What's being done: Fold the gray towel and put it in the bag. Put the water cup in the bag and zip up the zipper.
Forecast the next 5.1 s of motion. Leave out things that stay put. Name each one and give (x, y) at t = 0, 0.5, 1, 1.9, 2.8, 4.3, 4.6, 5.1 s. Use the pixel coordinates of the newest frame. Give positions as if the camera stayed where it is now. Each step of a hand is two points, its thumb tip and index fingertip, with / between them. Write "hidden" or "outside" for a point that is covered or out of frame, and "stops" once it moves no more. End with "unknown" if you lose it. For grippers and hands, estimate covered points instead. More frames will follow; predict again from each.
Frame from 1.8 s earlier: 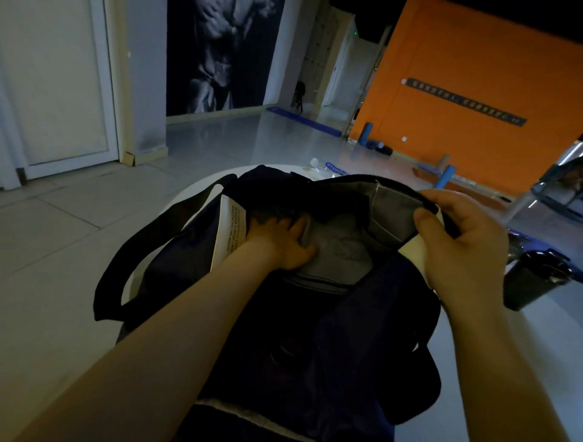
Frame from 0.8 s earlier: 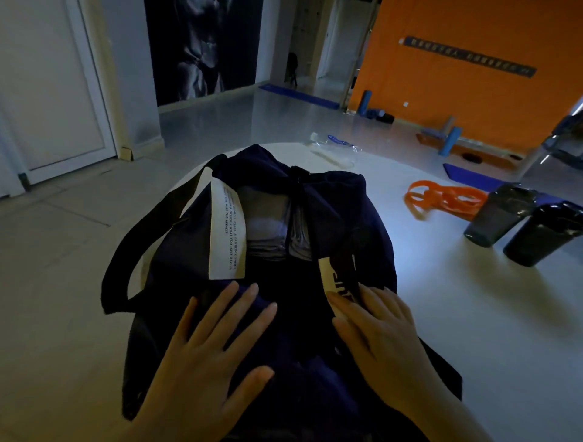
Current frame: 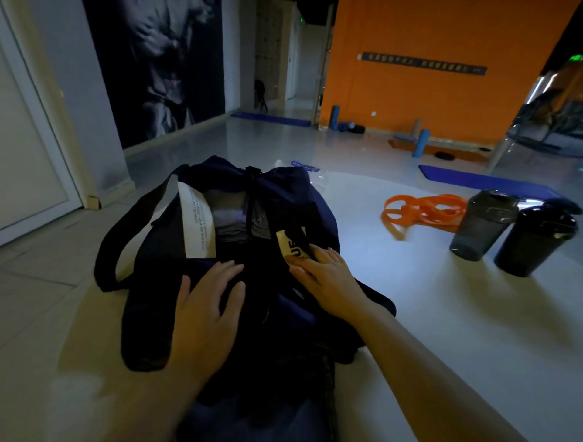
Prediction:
navy duffel bag: (239, 269) (255, 255) (255, 255) (255, 255) (244, 247) (288, 276) (272, 271) (249, 273)
black shaker bottle: (535, 239) (535, 239) (536, 238) outside outside (379, 424) (394, 433) (394, 433)
left hand: (242, 281)/(249, 260) (492, 362)/(479, 323) (482, 366)/(456, 357) outside/(502, 341) (277, 352)/(286, 317) (442, 361)/(469, 345) (427, 386)/(411, 349) (395, 415)/(444, 358)
right hand: (290, 267)/(286, 255) (528, 310)/(570, 294) (527, 237)/(578, 210) (578, 437)/outside outside/(482, 413) outside/(404, 398) outside outside/(521, 427)

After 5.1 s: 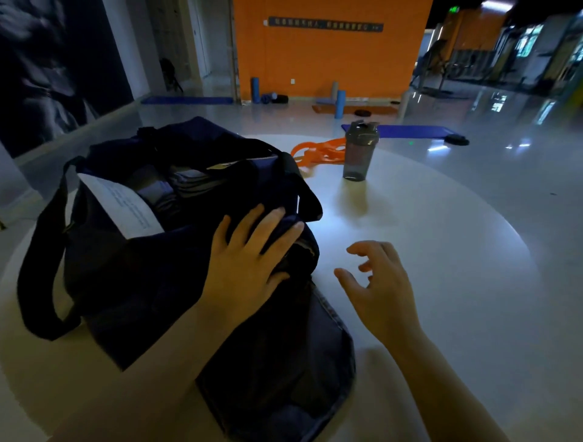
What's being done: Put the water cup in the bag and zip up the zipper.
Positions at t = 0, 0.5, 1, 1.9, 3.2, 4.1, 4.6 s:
navy duffel bag: (178, 232) (172, 227) (172, 227) (172, 227) (195, 201) (202, 203) (201, 208)
translucent gray shaker bottle: (359, 151) (359, 151) (358, 148) (385, 184) (250, 281) (233, 277) (236, 283)
left hand: (280, 272)/(293, 219) (324, 222)/(321, 200) (343, 228)/(332, 209) (366, 232)/(338, 189) (153, 282)/(151, 273) (187, 263)/(191, 259) (192, 285)/(194, 282)
right hand: (336, 268)/(347, 249) (335, 231)/(350, 206) (353, 153)/(376, 124) (399, 184)/(421, 154) (259, 307)/(293, 236) (204, 298)/(227, 257) (216, 304)/(234, 260)

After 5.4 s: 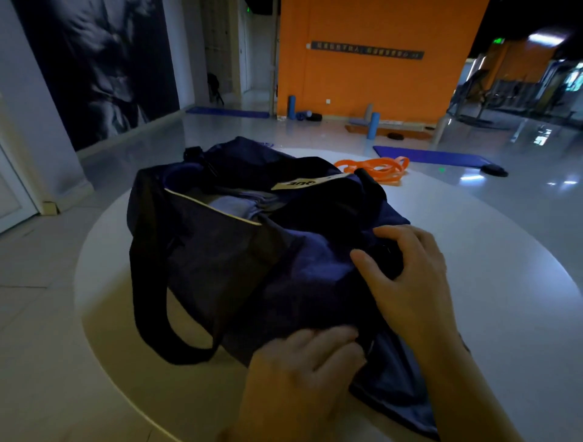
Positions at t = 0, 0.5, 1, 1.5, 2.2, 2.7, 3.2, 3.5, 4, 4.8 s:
navy duffel bag: (269, 251) (283, 257) (332, 274) (317, 273) (328, 267) (334, 269) (331, 267) (316, 256) (312, 260) (298, 262)
left hand: (367, 349)/(362, 363) (272, 233)/(274, 234) (429, 256)/(419, 245) (237, 202)/(237, 182) (206, 190)/(208, 182) (206, 192)/(212, 182) (224, 194)/(225, 183) (186, 174)/(188, 167) (301, 195)/(301, 193) (315, 232)/(318, 203)
right hand: (354, 255)/(370, 230) (413, 270)/(415, 249) (505, 238)/(507, 225) (311, 212)/(308, 192) (230, 201)/(231, 208) (226, 212)/(231, 211) (239, 173)/(231, 172) (310, 164)/(310, 148) (338, 170)/(339, 151) (395, 182)/(387, 186)

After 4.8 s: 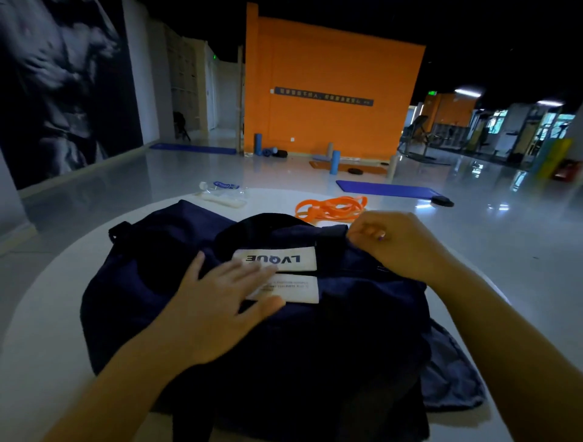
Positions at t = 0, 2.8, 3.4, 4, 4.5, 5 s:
navy duffel bag: (264, 314) (240, 265) (242, 261) (241, 262) (239, 268) (239, 267)
left hand: (277, 296)/(281, 258) (256, 360)/(264, 344) (253, 282)/(258, 256) (236, 269)/(256, 237) (228, 273)/(248, 229) (237, 286)/(257, 237)
right hand: (353, 235)/(346, 238) (319, 340)/(312, 339) (328, 330)/(320, 332) (317, 337)/(307, 337) (313, 317)/(302, 321) (312, 294)/(300, 306)

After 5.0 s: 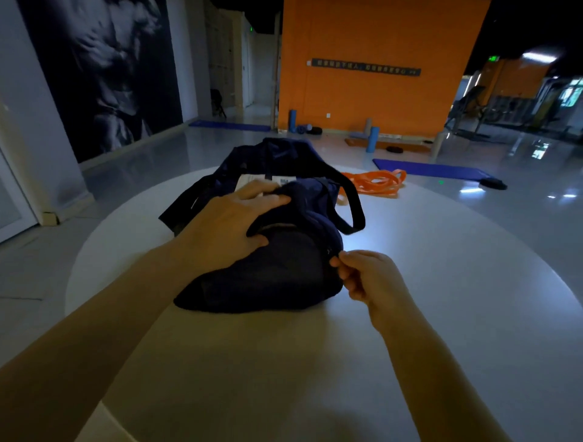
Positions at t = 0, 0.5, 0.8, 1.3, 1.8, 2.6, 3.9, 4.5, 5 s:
navy duffel bag: (269, 223) (280, 231) (277, 233) (272, 234) (262, 237) (256, 235) (250, 244) (250, 239) (254, 240)
left hand: (267, 243)/(287, 195) (300, 245)/(315, 187) (301, 251)/(314, 191) (306, 267)/(310, 208) (293, 261)/(303, 192) (318, 260)/(318, 252) (203, 298)/(199, 294) (205, 293)/(200, 300) (205, 296)/(204, 303)
right hand: (341, 256)/(329, 266) (356, 236)/(344, 249) (358, 241)/(344, 259) (366, 258)/(352, 275) (329, 255)/(315, 270) (334, 270)/(318, 278) (301, 271)/(297, 263) (242, 265)/(242, 266) (252, 267)/(256, 262)

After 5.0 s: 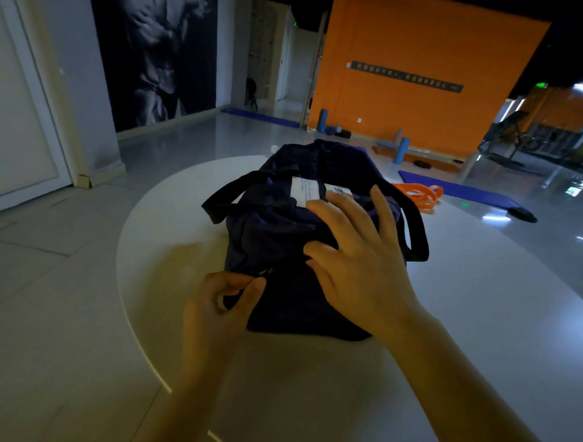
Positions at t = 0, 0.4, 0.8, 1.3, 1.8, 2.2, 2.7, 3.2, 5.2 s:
navy duffel bag: (314, 232) (317, 234) (318, 238) (326, 236) (329, 232) (348, 220) (397, 265) (391, 262) (391, 274)
left hand: (260, 279)/(261, 286) (243, 279)/(238, 286) (250, 293)/(252, 295) (253, 286)/(252, 284) (237, 311)/(243, 315) (277, 291)/(284, 292) (299, 210)/(293, 203) (288, 177)/(277, 166) (400, 170)/(407, 165)
right hand: (309, 259)/(313, 254) (317, 231)/(318, 225) (304, 260)/(296, 249) (301, 246)/(286, 241) (313, 206)/(309, 204) (347, 174)/(342, 172) (507, 344)/(487, 335) (461, 303)/(454, 283) (457, 205)/(445, 185)

